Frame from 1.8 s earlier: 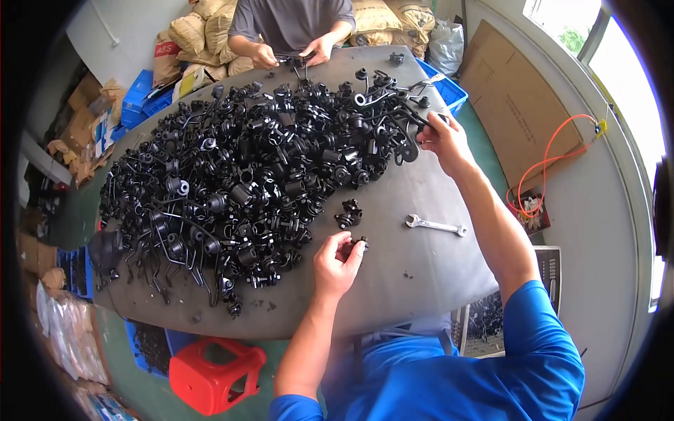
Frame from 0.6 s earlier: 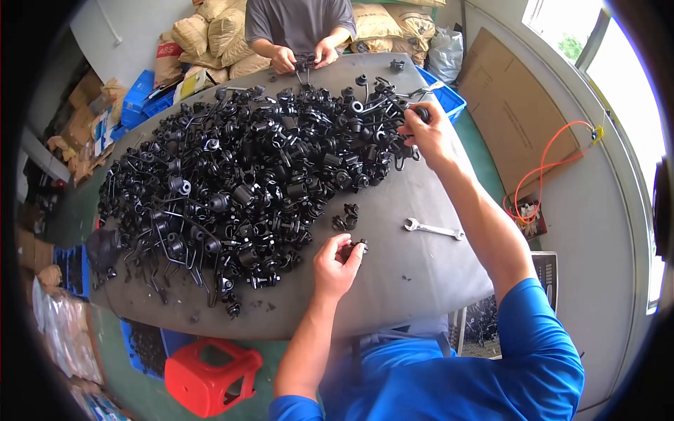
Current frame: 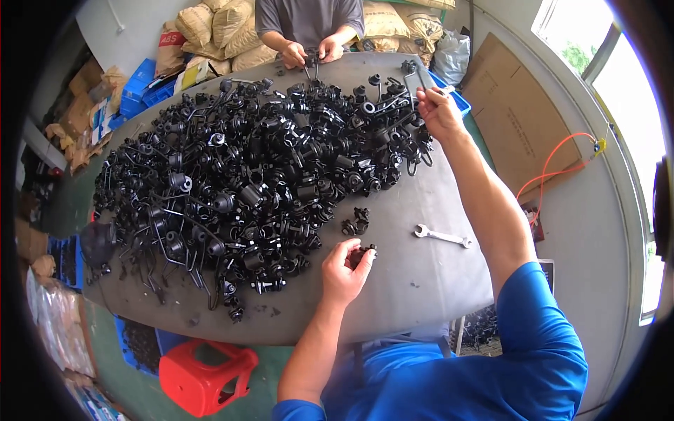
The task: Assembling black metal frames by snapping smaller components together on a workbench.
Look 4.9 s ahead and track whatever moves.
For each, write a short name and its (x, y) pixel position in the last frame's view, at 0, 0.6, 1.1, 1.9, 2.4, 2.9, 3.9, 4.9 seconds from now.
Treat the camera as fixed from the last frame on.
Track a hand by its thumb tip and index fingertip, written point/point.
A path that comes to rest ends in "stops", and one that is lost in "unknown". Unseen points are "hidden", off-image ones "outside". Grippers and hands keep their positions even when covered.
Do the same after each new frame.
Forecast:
black bent wire frame with round ends: (417, 91) (395, 148) (378, 259) (376, 254) (376, 254) (376, 254) (389, 262) (393, 284)
black metal clamp with bolt: (360, 256) (353, 248) (353, 251) (410, 264) (410, 263) (411, 260) (422, 292) (409, 258)
left hand: (368, 252)/(360, 243) (360, 246)/(350, 237) (363, 245)/(360, 232) (416, 253)/(411, 234) (415, 251)/(408, 233) (414, 248)/(407, 231) (399, 273)/(390, 242) (399, 257)/(395, 241)
right hand: (426, 91)/(431, 88) (462, 176)/(456, 175) (398, 287)/(395, 289) (427, 266)/(422, 264) (426, 261)/(422, 260) (428, 259)/(424, 254) (423, 301)/(422, 281) (398, 271)/(402, 245)

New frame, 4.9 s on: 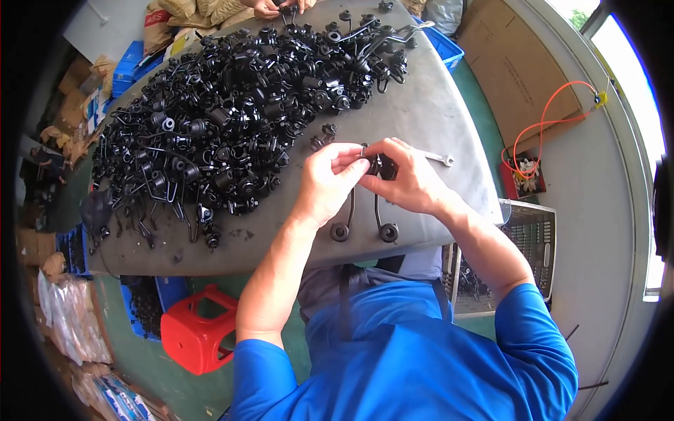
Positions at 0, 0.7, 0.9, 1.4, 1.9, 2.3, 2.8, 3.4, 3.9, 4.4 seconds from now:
black metal clamp with bolt: (378, 166) (366, 188) (366, 186) (366, 182) (368, 181) (366, 181) (368, 183) stops
small black clamp plate: (396, 178) (396, 178) (396, 178) (388, 169) (381, 183) (377, 187) (377, 187) (375, 189) (376, 188) hidden
small black nut: (416, 180) (416, 180) (416, 180) (416, 180) (416, 180) (416, 180) (416, 180) (416, 180) (417, 182) (383, 188)
left hand: (367, 165)/(363, 150) (354, 182)/(352, 170) (353, 182)/(351, 172) (355, 179)/(356, 162) (359, 175)/(357, 160) (371, 185)/(356, 161) (369, 172)/(365, 162) (352, 155)/(367, 164) (352, 157)/(372, 168) (357, 157)/(373, 168)
right hand: (366, 179)/(369, 151) (380, 175)/(378, 147) (407, 168)/(411, 157) (392, 166)/(394, 162) (387, 183)/(389, 179) (382, 196)/(383, 180) (407, 182)/(408, 173) (388, 197)/(388, 180) (411, 186)/(415, 176) (390, 194)/(387, 187)

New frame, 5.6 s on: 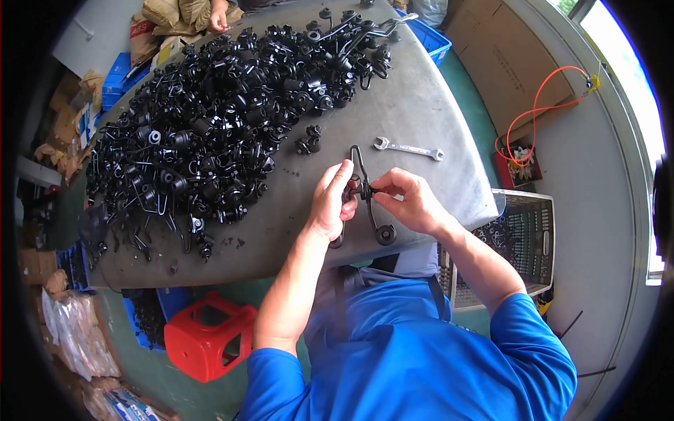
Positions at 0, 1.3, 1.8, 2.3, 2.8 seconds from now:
silver open-end wrench: (409, 149) (409, 149) (409, 149) (404, 148) (399, 165)
left hand: (343, 161)/(355, 167) (343, 162)/(353, 171) (342, 162)/(352, 168) (338, 157)/(351, 159) (327, 155)/(345, 158)
right hand: (378, 195)/(378, 190) (373, 178)/(379, 195) (372, 182)/(377, 203) (396, 159)/(400, 159) (415, 185)/(414, 175)

